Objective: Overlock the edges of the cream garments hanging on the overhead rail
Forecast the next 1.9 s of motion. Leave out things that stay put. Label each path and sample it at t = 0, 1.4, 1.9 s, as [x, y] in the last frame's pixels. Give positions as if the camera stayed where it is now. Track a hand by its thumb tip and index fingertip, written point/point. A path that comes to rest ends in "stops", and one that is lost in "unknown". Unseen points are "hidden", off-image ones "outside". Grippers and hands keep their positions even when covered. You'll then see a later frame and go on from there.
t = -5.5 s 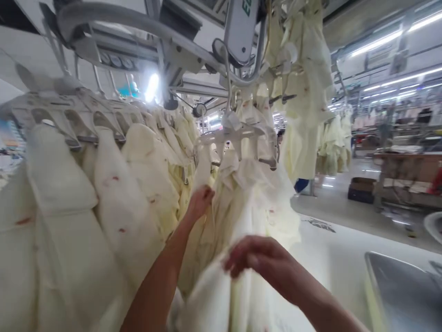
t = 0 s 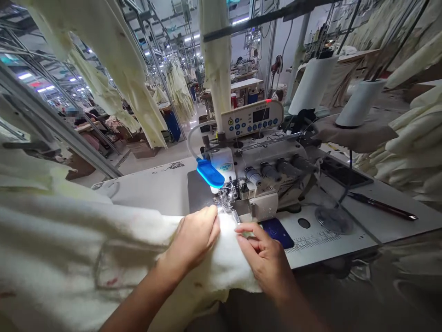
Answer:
cream patterned garment: [121, 258] [128, 272] [126, 264]
left hand: [215, 216]/[213, 225] [235, 291]/[244, 281] [224, 265]/[237, 244]
right hand: [236, 235]/[232, 235] [252, 291]/[244, 297] [256, 261]/[248, 262]

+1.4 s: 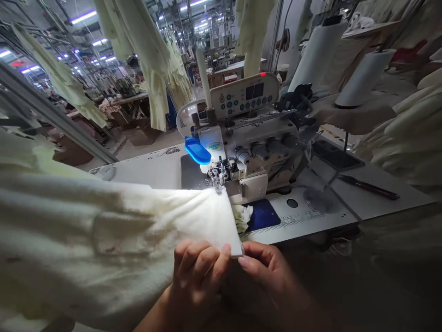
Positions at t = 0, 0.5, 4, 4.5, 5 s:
cream patterned garment: [121, 240] [119, 234] hidden outside [112, 277]
left hand: [221, 256]/[228, 248] [212, 235]/[224, 218] unknown
right hand: [236, 256]/[229, 261] [241, 232]/[233, 233] unknown

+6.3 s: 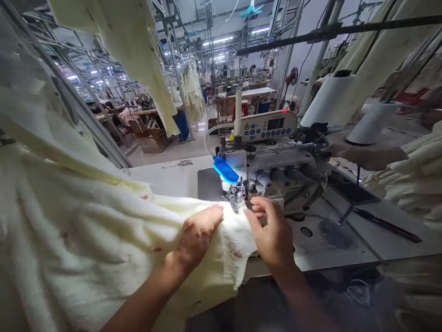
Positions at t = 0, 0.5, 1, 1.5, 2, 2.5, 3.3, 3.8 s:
cream patterned garment: [121, 244] [146, 253] [145, 251] [124, 249] [134, 240] [139, 235] [138, 244] [131, 245]
left hand: [221, 221]/[227, 221] outside unknown

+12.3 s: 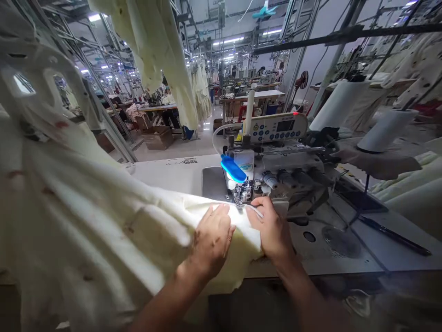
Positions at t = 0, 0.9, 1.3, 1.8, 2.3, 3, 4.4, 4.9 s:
cream patterned garment: [128, 231] [145, 219] [147, 222] [154, 221] [148, 232] [139, 233] [133, 226] [126, 231]
left hand: [231, 225]/[233, 213] [226, 207]/[217, 217] [228, 207]/[221, 214] [241, 249]/[251, 243] [243, 265]/[256, 262] [248, 278]/[253, 276] [235, 224]/[233, 226] [234, 222]/[236, 227]
right hand: [251, 207]/[254, 203] [245, 228]/[249, 228] [249, 230]/[239, 215] [249, 250]/[253, 236] [246, 275]/[253, 296] [255, 244]/[248, 236] [240, 234]/[237, 235] [242, 238]/[237, 244]

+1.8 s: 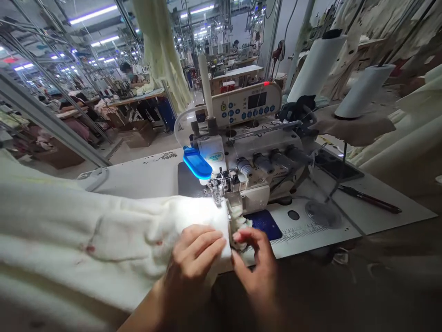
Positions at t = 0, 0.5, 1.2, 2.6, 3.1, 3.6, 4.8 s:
cream patterned garment: [107, 244] [98, 261] [95, 261] [73, 261] [61, 271] [80, 257] [87, 262]
left hand: [216, 254]/[229, 244] [221, 271]/[233, 267] [229, 281]/[234, 280] [210, 225]/[208, 227] [207, 224]/[210, 229] [207, 210]/[201, 212] [215, 258]/[226, 255]
right hand: [231, 248]/[234, 231] [227, 278]/[236, 299] [236, 240]/[231, 230] [216, 236]/[216, 235] [219, 240]/[216, 245] [227, 228]/[216, 210] [228, 260]/[236, 276]

